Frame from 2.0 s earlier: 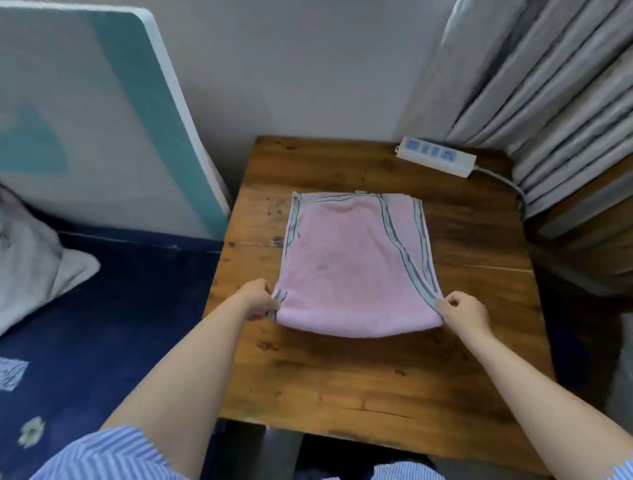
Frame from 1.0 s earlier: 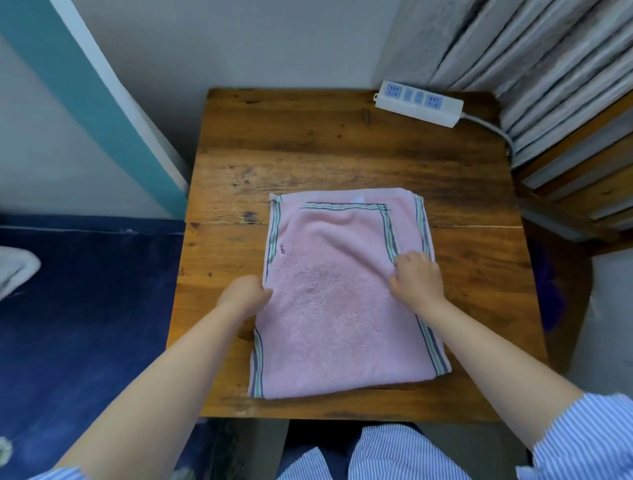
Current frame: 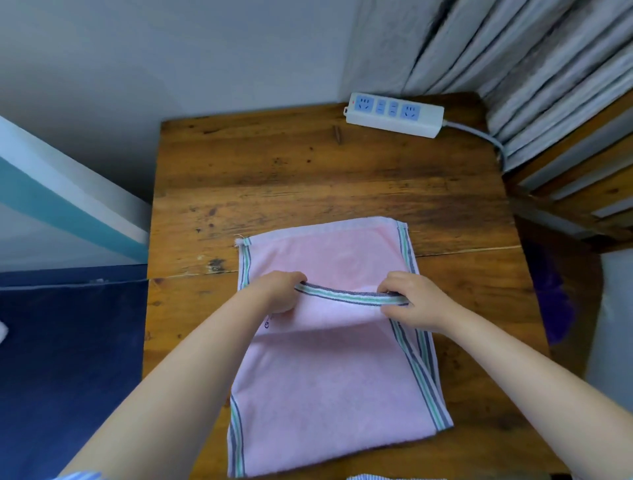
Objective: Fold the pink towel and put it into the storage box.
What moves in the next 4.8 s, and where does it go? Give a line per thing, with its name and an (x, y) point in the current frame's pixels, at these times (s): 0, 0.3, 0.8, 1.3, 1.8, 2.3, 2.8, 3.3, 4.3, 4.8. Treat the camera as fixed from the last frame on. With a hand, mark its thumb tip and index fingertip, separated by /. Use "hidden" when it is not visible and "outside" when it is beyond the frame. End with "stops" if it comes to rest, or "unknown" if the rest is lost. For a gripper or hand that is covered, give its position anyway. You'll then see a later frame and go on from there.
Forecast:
pink towel with striped border: (334, 346) (334, 348) (331, 344) (327, 320) (328, 332) (330, 317) (330, 323) (323, 340) (284, 469) (264, 229)
left hand: (288, 288)/(304, 278) (263, 292)/(265, 292) (234, 242)/(237, 247) (255, 249)/(250, 250) (238, 253)/(237, 261) (251, 228)/(249, 234) (255, 227)/(252, 232) (190, 225)/(190, 235) outside outside
right hand: (379, 304)/(372, 298) (416, 298)/(418, 308) (425, 236)/(417, 235) (394, 231)/(389, 233) (399, 265)/(410, 258) (404, 223)/(400, 225) (404, 226)/(404, 229) (438, 234)/(450, 239) outside/(628, 85) (547, 19)/(506, 3)

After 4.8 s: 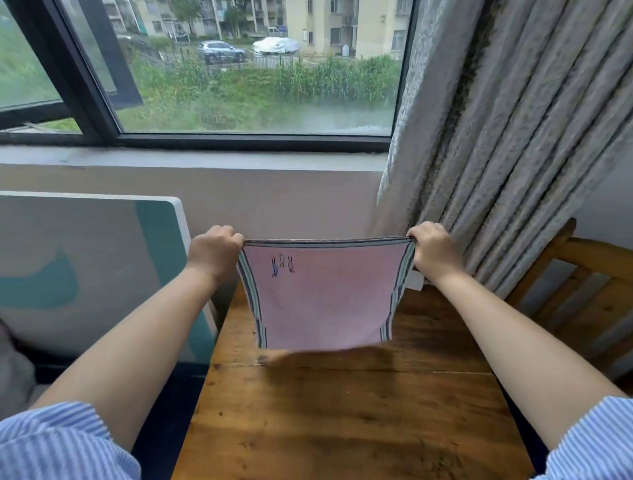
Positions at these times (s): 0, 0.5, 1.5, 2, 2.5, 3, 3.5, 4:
pink towel with striped border: (324, 294) (323, 341) (329, 398) (328, 403) (326, 399) (325, 392) stops
left hand: (217, 251)/(224, 248) (252, 377)/(254, 368) (266, 450)/(262, 452) (266, 320)/(256, 327) (260, 318)/(258, 318) (284, 322)/(283, 321) (275, 332)/(269, 319) (274, 329)/(276, 319)
right hand: (426, 241)/(413, 235) (427, 397)/(412, 388) (398, 423)/(394, 423) (379, 319)/(388, 316) (383, 312)/(383, 313) (346, 322)/(345, 317) (362, 323)/(366, 311) (374, 320)/(367, 309)

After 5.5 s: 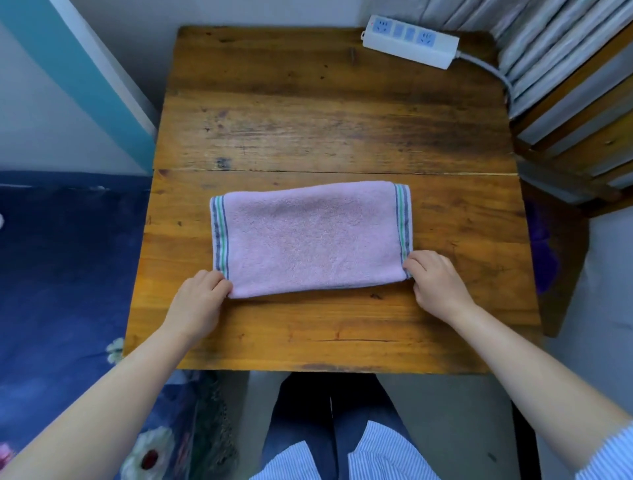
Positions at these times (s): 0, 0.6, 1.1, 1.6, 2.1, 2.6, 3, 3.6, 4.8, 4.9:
pink towel with striped border: (314, 239) (314, 240) (315, 239) (311, 237) (311, 237) (311, 237) (311, 237) (342, 245) (381, 221) (379, 224)
left hand: (199, 301)/(219, 297) (218, 196)/(217, 209) (213, 192)/(213, 203) (288, 213)/(290, 201) (243, 207)/(223, 187) (266, 255)/(250, 243) (282, 249)/(271, 241) (389, 199)/(397, 189) (289, 230)/(309, 229) (284, 239)/(308, 235)
right hand: (428, 289)/(411, 274) (377, 185)/(378, 166) (380, 181)/(378, 195) (315, 209)/(314, 205) (366, 196)/(376, 179) (348, 243)/(359, 230) (383, 262)/(402, 247) (393, 261)/(405, 261) (421, 285)/(408, 272) (416, 291)/(402, 277)

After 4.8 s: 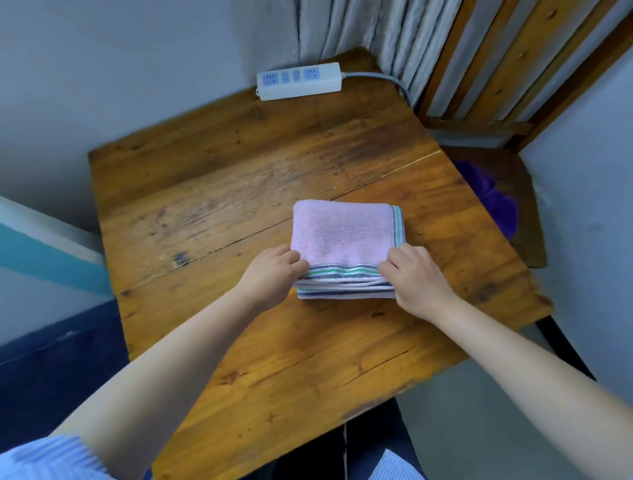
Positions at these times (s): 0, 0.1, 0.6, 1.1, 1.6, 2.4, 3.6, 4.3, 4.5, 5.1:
left hand: (269, 293)/(286, 285) (268, 304)/(288, 291) (288, 259)/(305, 252) (329, 232)/(316, 219) (325, 223)/(315, 208) (304, 295)/(298, 294) unknown
right hand: (409, 287)/(392, 281) (408, 293)/(389, 288) (401, 272)/(385, 270) (355, 228)/(357, 223) (356, 227)/(358, 224) (305, 240)/(310, 226) unknown

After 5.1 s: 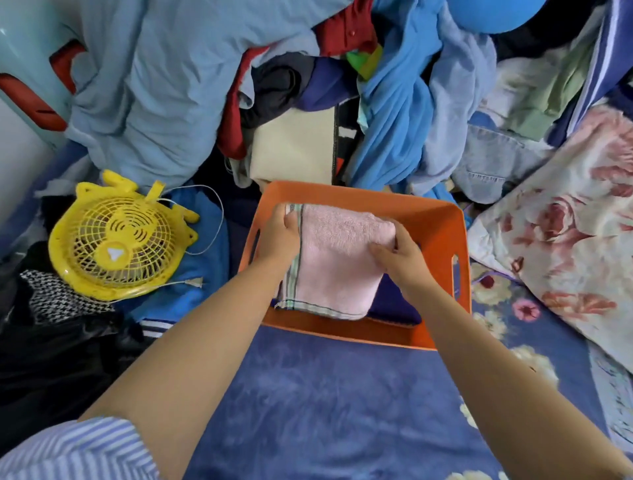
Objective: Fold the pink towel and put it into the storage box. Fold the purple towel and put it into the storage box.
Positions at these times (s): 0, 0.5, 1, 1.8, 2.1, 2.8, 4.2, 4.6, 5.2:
pink towel with striped border: (333, 260) (317, 261) (314, 266) (309, 265) (309, 265) (309, 265) hidden hidden hidden
left hand: (287, 209)/(288, 209) (286, 232)/(277, 220) (307, 250)/(301, 235) (306, 247)/(307, 226) (309, 274)/(302, 261) unknown
right hand: (367, 245)/(371, 220) (340, 236)/(346, 245) (324, 259)/(326, 251) (347, 252)/(338, 234) (403, 275)/(384, 248) unknown

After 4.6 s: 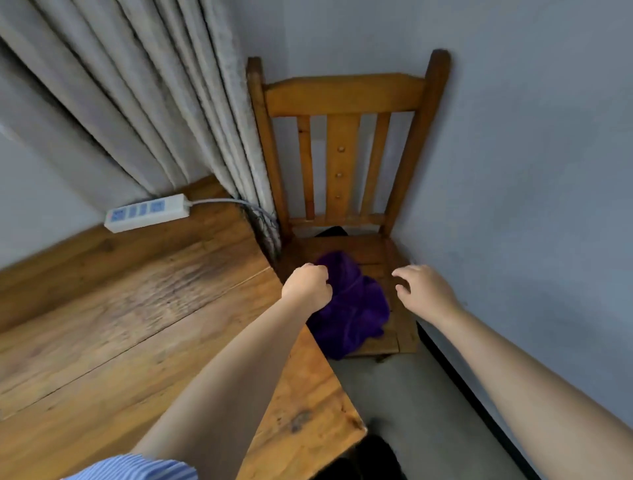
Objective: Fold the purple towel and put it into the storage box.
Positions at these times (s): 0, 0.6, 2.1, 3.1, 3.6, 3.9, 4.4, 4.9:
purple towel: (346, 303) (340, 300) outside outside outside outside outside outside
left hand: (324, 280)/(323, 276) (327, 308)/(321, 304) unknown
right hand: (397, 282)/(391, 268) (381, 333)/(374, 336) outside (175, 477)/outside (181, 468)/(171, 465) (179, 476)/(172, 464) (149, 399)/(143, 411) outside

